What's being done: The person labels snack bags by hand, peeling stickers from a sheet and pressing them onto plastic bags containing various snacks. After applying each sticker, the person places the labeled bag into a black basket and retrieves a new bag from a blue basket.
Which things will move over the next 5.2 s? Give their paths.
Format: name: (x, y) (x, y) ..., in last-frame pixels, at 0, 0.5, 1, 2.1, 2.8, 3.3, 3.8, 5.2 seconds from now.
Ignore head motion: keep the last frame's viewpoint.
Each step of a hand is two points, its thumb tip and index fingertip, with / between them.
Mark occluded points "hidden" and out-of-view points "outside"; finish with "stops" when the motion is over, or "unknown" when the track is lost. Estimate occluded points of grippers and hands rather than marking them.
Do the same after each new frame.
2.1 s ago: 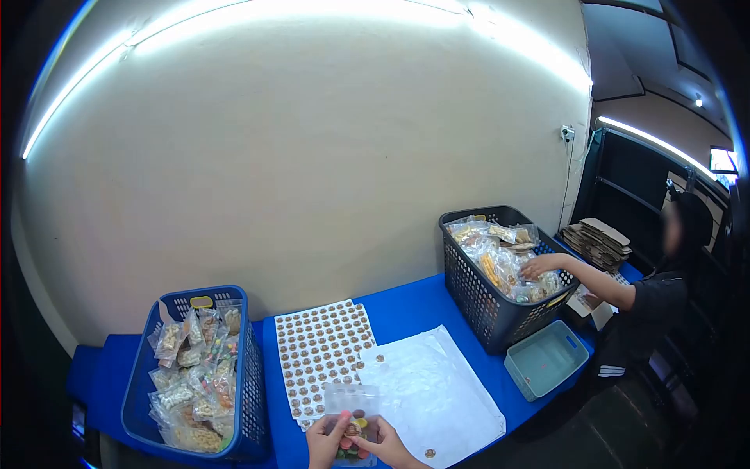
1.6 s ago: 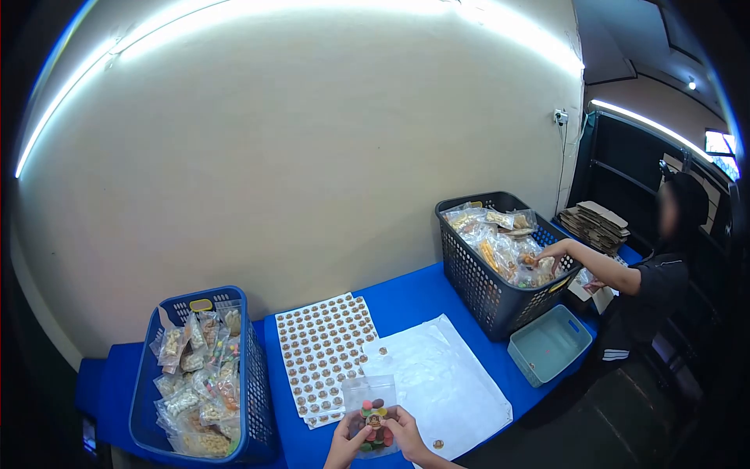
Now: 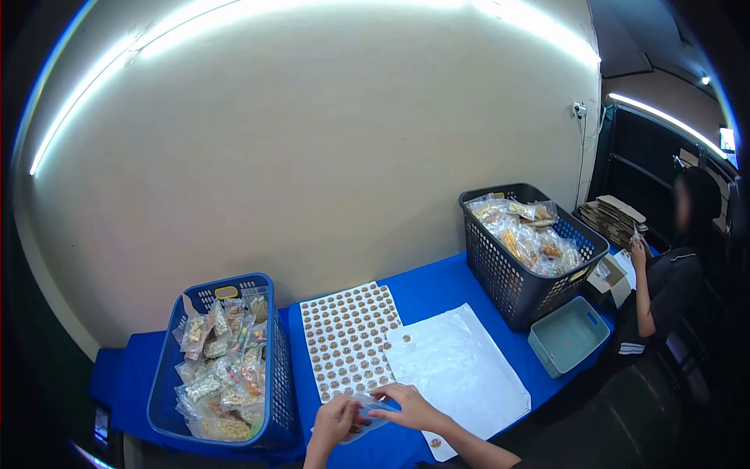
clear bag of multicolored candies: (364, 415) (337, 400) (294, 387) (426, 397) (406, 370) (440, 383) (456, 350) (557, 253)
left hand: (355, 401)/(355, 407) (325, 377)/(325, 389) (279, 361)/(290, 372) (464, 356)/(463, 362) (383, 347)/(392, 344) (463, 317)/(473, 310) (484, 338)/(484, 337) (438, 412)/(428, 413)
right hand: (373, 413)/(375, 394) (359, 413)/(369, 411) (377, 436)/(382, 434) (474, 364)/(477, 365) (510, 359)/(512, 362) (516, 370)/(499, 374) (518, 331)/(514, 336) (519, 382)/(517, 377)

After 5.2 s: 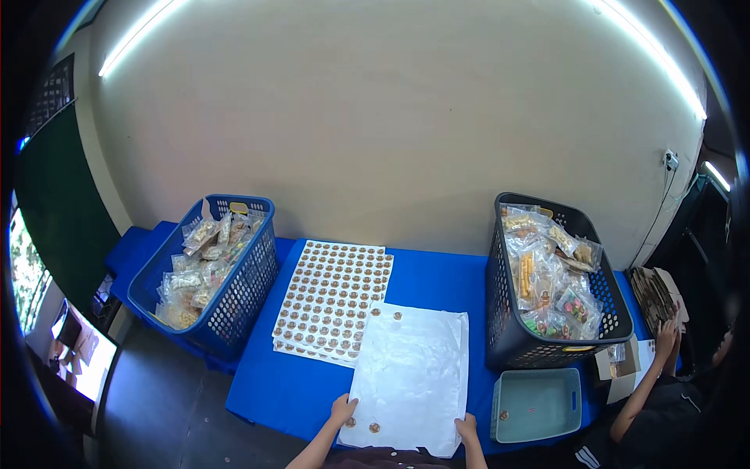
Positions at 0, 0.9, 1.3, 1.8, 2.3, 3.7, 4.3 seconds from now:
nearly empty white sticker backing sheet: (410, 378) (423, 362) (425, 363) (425, 364) (424, 364) (396, 308) (381, 258)
stack of round-sticker sheets: (332, 301) (332, 301) (335, 298) (336, 299) (334, 297) (335, 316) (334, 310)
left hand: (357, 401)/(350, 396) (349, 358)/(352, 363) (349, 345)/(352, 346) (350, 340)/(354, 343) (337, 341)/(342, 344) (337, 378)/(340, 374) (337, 383)/(340, 383)
right hand: (455, 421)/(460, 414) (470, 409)/(469, 404) (470, 408)/(470, 404) (471, 409)/(470, 405) (471, 409)/(470, 405) (385, 360)/(387, 355) (386, 346)/(386, 352)

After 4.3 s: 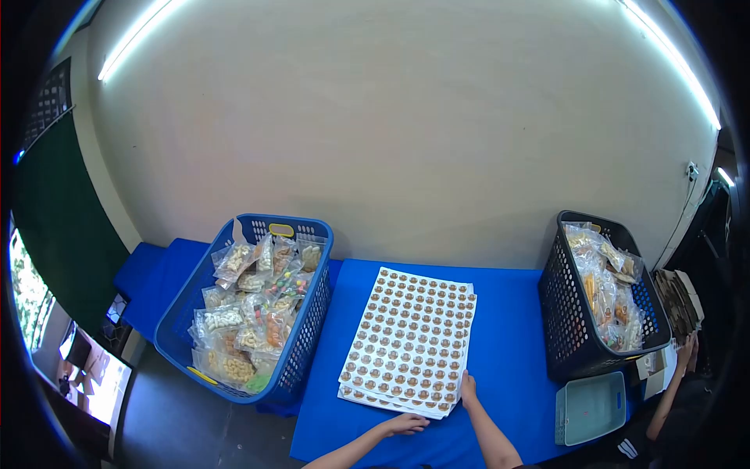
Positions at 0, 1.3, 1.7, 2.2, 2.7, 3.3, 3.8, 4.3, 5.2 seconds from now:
nearly empty white sticker backing sheet: (468, 288) (354, 336) (354, 336) (354, 336) (354, 336) hidden hidden hidden hidden
stack of round-sticker sheets: (410, 342) (400, 330) stops
full sheet of round stickers: (412, 338) (406, 328) (416, 336) (469, 396) (479, 409) (478, 403) (478, 392) stops
clear bag of orange ball snacks: hidden hidden hidden hidden hidden hidden (249, 345) (281, 330) (276, 271)
left hand: (427, 420)/(424, 418) (357, 428)/(353, 416) (344, 423)/(347, 419) (363, 423)/(365, 419) (401, 398)/(402, 382) (386, 396)/(391, 386) (223, 267)/(229, 261) (270, 329)/(264, 315) (244, 294)/(248, 280)
right hand: (462, 373)/(459, 377) (444, 382)/(461, 377) (474, 379)/(470, 376) (529, 445)/(523, 441) (508, 462)/(514, 459) (508, 453)/(523, 452) (444, 434)/(457, 422) (448, 433)/(459, 422) (450, 412)/(457, 405)

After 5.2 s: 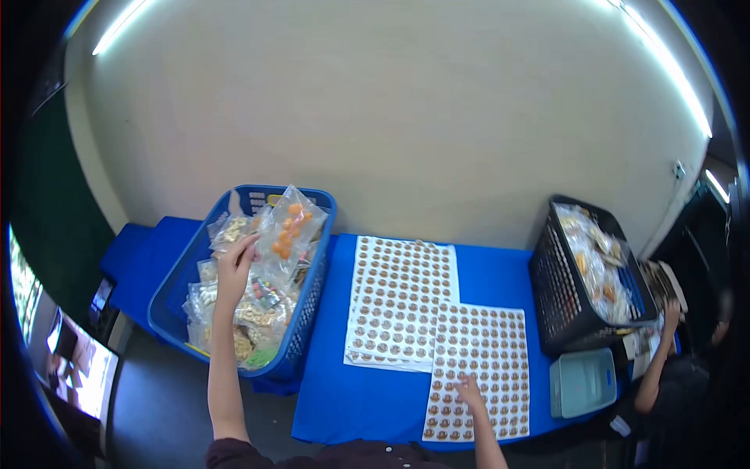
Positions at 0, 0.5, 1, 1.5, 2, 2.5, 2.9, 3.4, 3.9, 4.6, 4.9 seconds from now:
clear bag of orange ball snacks: (288, 231) (399, 409) (360, 369) (355, 380) (347, 374) (363, 380) (368, 382) (366, 385) (395, 391) (414, 394) (414, 395)
left hand: (254, 254)/(259, 239) (382, 383)/(381, 367) (371, 375)/(377, 373) (366, 385)/(370, 382) (358, 379)/(363, 377) (374, 381)/(374, 376) (376, 385)/(375, 379) (376, 389)/(372, 379) (401, 399)/(400, 387) (402, 395)/(412, 399) (409, 401)/(414, 399)
right hand: (453, 384)/(459, 378) (425, 407)/(418, 405) (419, 409)/(428, 394) (438, 425)/(452, 404) (432, 420)/(438, 412) (432, 420)/(435, 416) (430, 417)/(440, 407) (426, 420)/(427, 418) (439, 400)/(438, 390) (430, 403)/(437, 394) (429, 405)/(436, 394)

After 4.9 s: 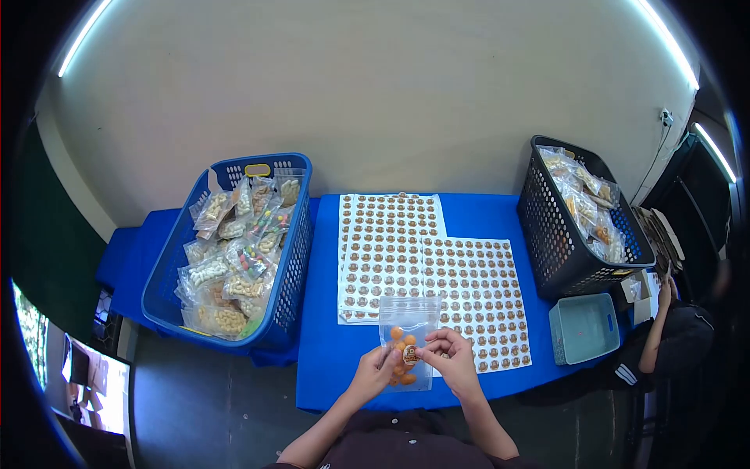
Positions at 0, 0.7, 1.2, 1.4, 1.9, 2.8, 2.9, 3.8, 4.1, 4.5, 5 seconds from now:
clear bag of orange ball snacks: (408, 345) (403, 333) (431, 330) (462, 328) (513, 333) (530, 297) (529, 293) (529, 296) (531, 302) (531, 298) (510, 306)
left hand: (399, 350)/(406, 348) (405, 345)/(405, 343) (429, 344)/(428, 339) (461, 338)/(460, 337) (515, 341)/(508, 341) (530, 313)/(521, 304) (529, 302)/(522, 299) (534, 313)/(523, 305) (538, 317)/(528, 311) (535, 311)/(525, 304) (512, 315)/(509, 315)
right hand: (420, 352)/(426, 340) (414, 348)/(419, 340) (444, 335)/(440, 337) (471, 330)/(465, 336) (520, 336)/(514, 340) (540, 297)/(532, 302) (538, 294)/(531, 298) (535, 301)/(531, 302) (537, 303)/(531, 309) (538, 311)/(532, 308) (514, 326)/(508, 320)

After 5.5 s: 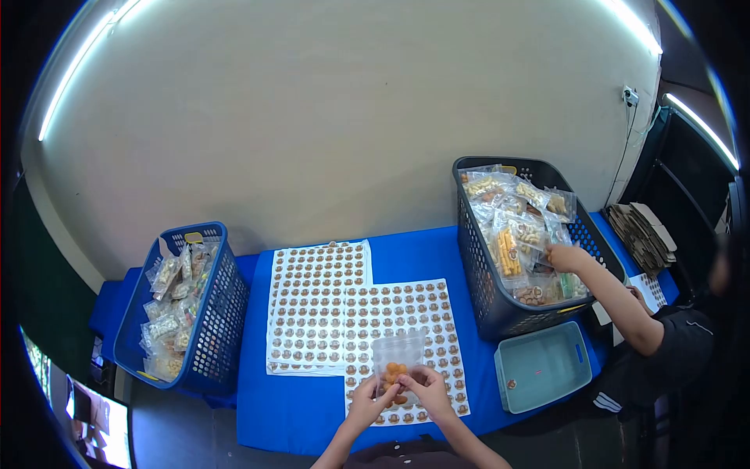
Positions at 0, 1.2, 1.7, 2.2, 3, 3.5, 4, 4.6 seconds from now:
clear bag of orange ball snacks: (397, 371) (394, 366) (387, 381) (367, 383) (363, 377) (386, 375) (362, 380) (236, 384)
left hand: (396, 388)/(393, 382) (393, 380)/(397, 375) (369, 357)/(376, 359) (369, 365)/(368, 365) (355, 372)/(346, 356) (388, 377)/(387, 371) (357, 377)/(356, 377) (194, 377)/(210, 370)
right hand: (403, 379)/(402, 377) (404, 384)/(404, 373) (398, 388)/(402, 372) (381, 374)/(387, 375) (392, 376)/(394, 381) (392, 379)/(401, 370) (364, 389)/(374, 389) (349, 427)/(356, 428)

